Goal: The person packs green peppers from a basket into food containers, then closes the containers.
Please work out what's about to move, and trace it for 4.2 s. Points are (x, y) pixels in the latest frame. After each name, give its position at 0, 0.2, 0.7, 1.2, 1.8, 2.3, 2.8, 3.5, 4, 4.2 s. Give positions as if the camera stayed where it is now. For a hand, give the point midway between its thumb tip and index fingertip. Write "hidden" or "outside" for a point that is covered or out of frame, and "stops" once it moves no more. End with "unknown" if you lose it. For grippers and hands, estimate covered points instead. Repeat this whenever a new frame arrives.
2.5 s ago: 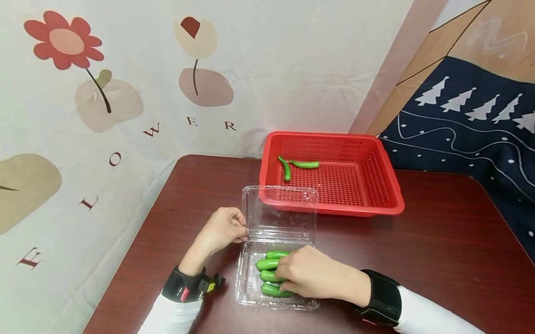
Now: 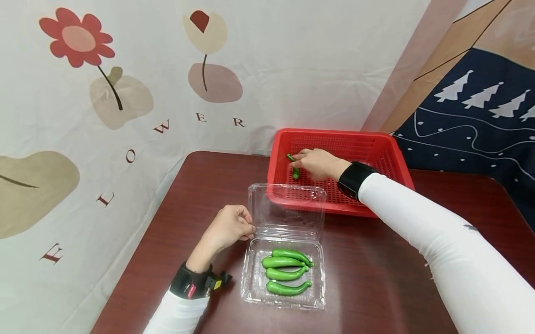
green pepper: (295, 168) (296, 168) (299, 175) (306, 164) (308, 148) (322, 140) (322, 154) (313, 192) (297, 225) (286, 246)
right hand: (301, 169) (301, 172) (301, 175) (309, 171) (314, 157) (322, 146) (325, 161) (314, 200) (298, 232) (290, 251)

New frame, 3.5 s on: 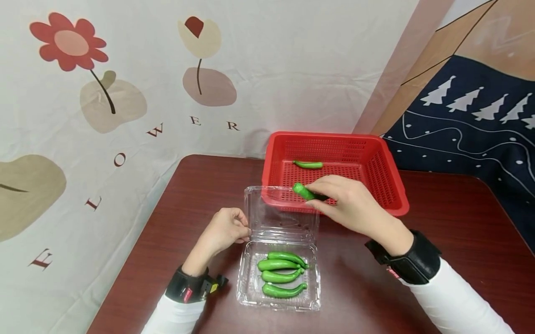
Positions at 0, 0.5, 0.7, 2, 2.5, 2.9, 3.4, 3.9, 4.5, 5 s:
green pepper: (307, 193) (291, 226) (281, 247) (277, 271) stops
right hand: (308, 201) (293, 233) (285, 252) (281, 279) (281, 271) (287, 251) (297, 209) (301, 163) (301, 148) (302, 164)

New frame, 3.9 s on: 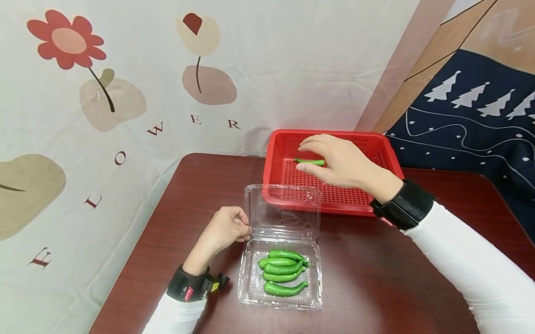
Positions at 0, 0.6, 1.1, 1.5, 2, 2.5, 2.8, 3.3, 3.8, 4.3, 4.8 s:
light green pepper: (311, 162) (311, 162) (311, 162) (306, 165) (326, 173) (328, 175) (329, 176) (327, 165) (326, 152) (331, 144) (328, 159)
right hand: (301, 161) (302, 146) (304, 163) (311, 168) (325, 171) (330, 171) (332, 175) (332, 167) (330, 157) (337, 148) (335, 162)

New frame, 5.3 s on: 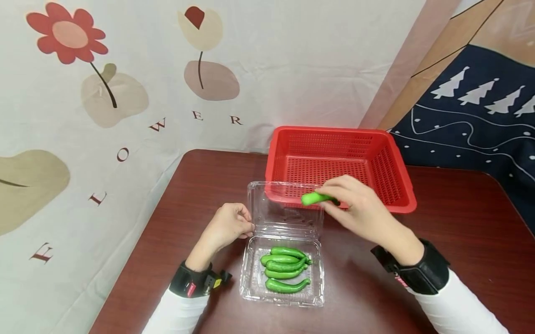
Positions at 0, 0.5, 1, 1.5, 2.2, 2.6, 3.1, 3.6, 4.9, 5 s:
light green pepper: (318, 198) (291, 245) (284, 272) (284, 279) (284, 282) (285, 283) (326, 276) stops
clear plastic clamshell container: (283, 247) (283, 247) (283, 247) (283, 247) (283, 247) (284, 248) (291, 248) (301, 250) (322, 247) (322, 247)
left hand: (252, 228) (253, 228) (252, 228) (252, 227) (252, 228) (252, 228) (259, 228) (269, 229) (287, 227) (286, 227)
right hand: (320, 200) (296, 250) (289, 278) (291, 289) (294, 293) (294, 285) (317, 248) (355, 218) (371, 204) (371, 205)

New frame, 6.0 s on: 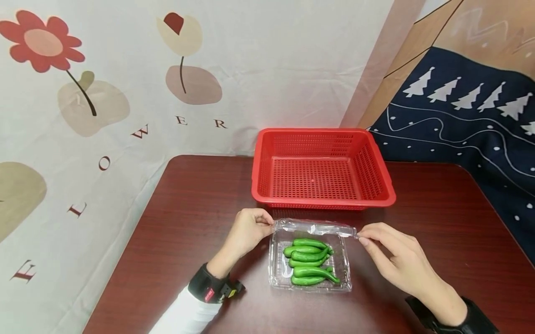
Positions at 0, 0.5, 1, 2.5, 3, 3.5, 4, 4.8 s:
left hand: (275, 230) (275, 231) (268, 233) (275, 277) stops
right hand: (363, 242) (362, 267) (362, 283) (359, 278) (357, 279) (354, 284) stops

